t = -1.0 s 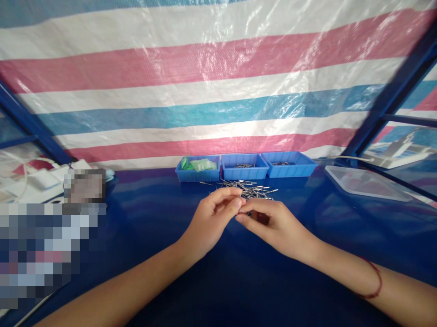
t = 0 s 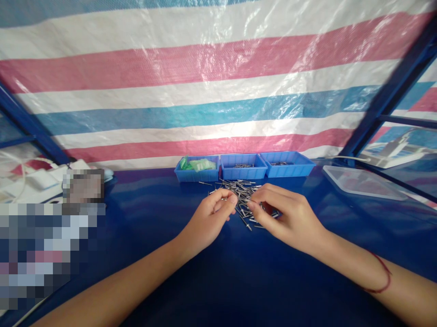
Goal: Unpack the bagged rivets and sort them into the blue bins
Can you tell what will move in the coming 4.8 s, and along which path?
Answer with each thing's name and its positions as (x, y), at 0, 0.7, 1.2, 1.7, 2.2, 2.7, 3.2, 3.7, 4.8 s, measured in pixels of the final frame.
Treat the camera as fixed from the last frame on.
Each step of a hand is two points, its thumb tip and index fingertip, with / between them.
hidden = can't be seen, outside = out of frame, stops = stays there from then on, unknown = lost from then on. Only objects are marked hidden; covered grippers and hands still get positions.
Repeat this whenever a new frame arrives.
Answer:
silver blind rivet: (249, 201) (277, 163) hidden hidden hidden hidden hidden hidden hidden
silver blind rivet: hidden hidden (231, 212) (232, 202) (242, 202) (236, 201) (286, 162) hidden hidden
silver blind rivet: hidden hidden hidden hidden hidden hidden (236, 221) (243, 206) (247, 199)
left hand: (238, 197)/(238, 203) (210, 217)/(209, 223) (229, 198)/(235, 196) (229, 191)/(230, 190) (243, 205)/(247, 209) (239, 206)/(236, 204) (232, 219)/(233, 221) (238, 206)/(239, 207) (237, 204)/(238, 198)
right hand: (251, 203)/(251, 212) (279, 164)/(278, 164) (239, 213)/(237, 212) (240, 210)/(242, 220) (245, 204)/(246, 207) (245, 206)/(244, 208) (288, 158)/(286, 165) (244, 210)/(241, 210) (252, 199)/(252, 205)

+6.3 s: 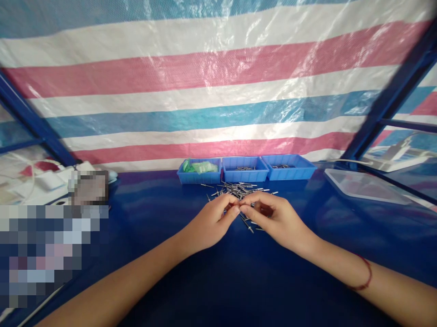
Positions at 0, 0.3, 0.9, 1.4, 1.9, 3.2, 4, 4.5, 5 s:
silver blind rivet: (239, 205) (242, 204) (264, 168) (279, 168) hidden hidden hidden hidden hidden
silver blind rivet: hidden hidden hidden hidden hidden (240, 204) (246, 200) (283, 165) hidden
silver blind rivet: (249, 226) (249, 226) (249, 226) (249, 226) (249, 226) (249, 226) (249, 226) (249, 226) (235, 211)
left hand: (240, 206)/(240, 211) (242, 211)/(243, 211) (230, 209)/(227, 206) (229, 219)/(235, 213) (240, 227)/(248, 222) (238, 207)/(238, 204) (236, 204)/(237, 203) (229, 213)/(241, 214) (234, 208)/(237, 209)
right hand: (241, 208)/(240, 209) (244, 207)/(241, 207) (267, 175)/(268, 179) (283, 169)/(281, 170) (252, 197)/(248, 196) (245, 208)/(241, 208) (249, 205)/(245, 204) (284, 162)/(285, 167) (252, 197)/(251, 198)

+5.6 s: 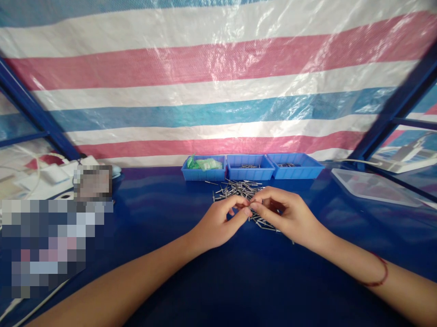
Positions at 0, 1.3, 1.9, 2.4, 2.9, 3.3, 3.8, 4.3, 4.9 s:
silver blind rivet: hidden (253, 211) (251, 203) (252, 200) (284, 165) hidden hidden hidden hidden
silver blind rivet: hidden (263, 236) (263, 236) (263, 236) (263, 236) (266, 238) (271, 242) (257, 218) (250, 205)
left hand: (250, 209)/(253, 211) (252, 210)/(255, 214) (251, 209)/(250, 205) (252, 208)/(253, 206) (259, 226)/(272, 212) (265, 236)/(263, 240) (264, 250)/(268, 243) (250, 219)/(254, 221) (247, 205)/(247, 203)
right hand: (252, 206)/(251, 208) (259, 200)/(253, 199) (253, 202)/(254, 191) (253, 201)/(252, 201) (290, 162)/(289, 170) (286, 164)/(283, 168) (260, 197)/(263, 208) (256, 210)/(258, 219) (253, 206)/(249, 207)

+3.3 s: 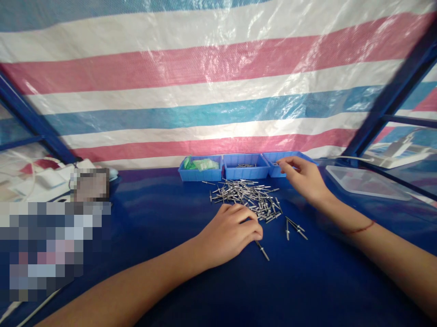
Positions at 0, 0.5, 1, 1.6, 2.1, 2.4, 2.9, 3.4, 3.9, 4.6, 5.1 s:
silver blind rivet: (261, 235) (265, 238) (252, 216) (245, 203) (243, 201) (248, 195) (288, 158) hidden hidden hidden hidden
silver blind rivet: (264, 251) (264, 251) (264, 251) (264, 251) (264, 251) (264, 251) (264, 251) (256, 227) (247, 204) (243, 198) (251, 194)
left hand: (260, 233)/(258, 237) (259, 247)/(263, 240) (246, 217)/(249, 218) (242, 204)/(242, 202) (239, 200)/(240, 200) (239, 199)/(240, 201) (259, 231)/(264, 228) (253, 228)/(258, 229) (246, 209)/(242, 193) (239, 200)/(243, 199) (242, 202)/(242, 194)
right hand: (279, 163)/(277, 167) (254, 195)/(258, 206) (250, 208)/(253, 217) (247, 204)/(243, 205) (243, 207)/(242, 210) (254, 200)/(252, 199) (288, 158)/(288, 164) (270, 172)/(268, 175) (249, 205)/(244, 208) (247, 205)/(245, 203) (256, 196)/(261, 207)

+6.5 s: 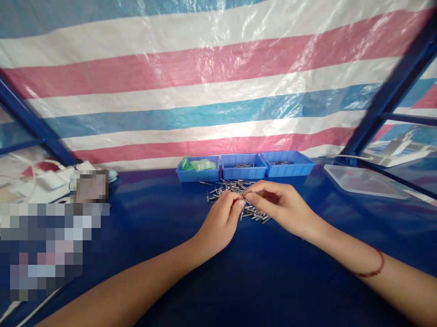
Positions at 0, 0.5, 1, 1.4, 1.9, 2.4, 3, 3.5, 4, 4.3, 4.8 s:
silver blind rivet: (244, 197) (244, 197) (266, 164) hidden hidden hidden hidden hidden hidden hidden hidden
silver blind rivet: (292, 225) (292, 225) (292, 225) (292, 225) (279, 219) (247, 203) (243, 198) (246, 196) hidden hidden hidden
silver blind rivet: (294, 231) (294, 231) (294, 231) (294, 231) (281, 224) (273, 224) (262, 225) (262, 225) (262, 225) (260, 230) (248, 208)
left hand: (243, 201)/(244, 207) (242, 202)/(242, 201) (247, 207)/(246, 191) (257, 221)/(264, 221) (252, 216)/(260, 218) (245, 207)/(246, 196) (240, 200)/(242, 201) (242, 201)/(244, 199) (249, 217)/(261, 209) (262, 230)/(261, 226) (249, 210)/(249, 212)
right hand: (247, 199)/(244, 202) (248, 199)/(244, 199) (271, 167)/(268, 171) (279, 172)/(282, 179) (293, 231)/(297, 229) (250, 208)/(249, 213) (243, 205)/(245, 207) (251, 203)/(250, 204) (285, 159)/(289, 153) (271, 169)/(272, 158) (245, 195)/(241, 201)

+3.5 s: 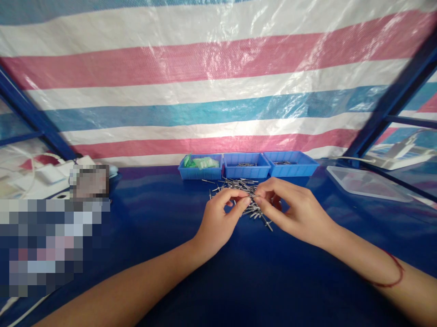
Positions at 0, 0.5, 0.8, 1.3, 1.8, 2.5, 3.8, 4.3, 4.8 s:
silver blind rivet: (268, 224) (268, 224) (265, 230) (254, 207) (246, 200) (249, 194) hidden hidden hidden
silver blind rivet: hidden hidden hidden hidden hidden hidden (250, 216) (248, 204) (246, 198)
left hand: (247, 199)/(248, 198) (253, 216)/(265, 208) (266, 229)/(264, 225) (253, 209)/(253, 211) (247, 203)/(242, 200) (247, 200)/(248, 200) (244, 215)/(243, 216) (246, 205)/(245, 208) (247, 203)/(247, 202)
right hand: (257, 202)/(256, 203) (289, 159)/(293, 153) (275, 169)/(276, 158) (250, 194)/(245, 200) (249, 202)/(244, 202) (252, 198)/(249, 197) (257, 188)/(254, 186) (250, 198)/(246, 198) (248, 200)/(245, 199)

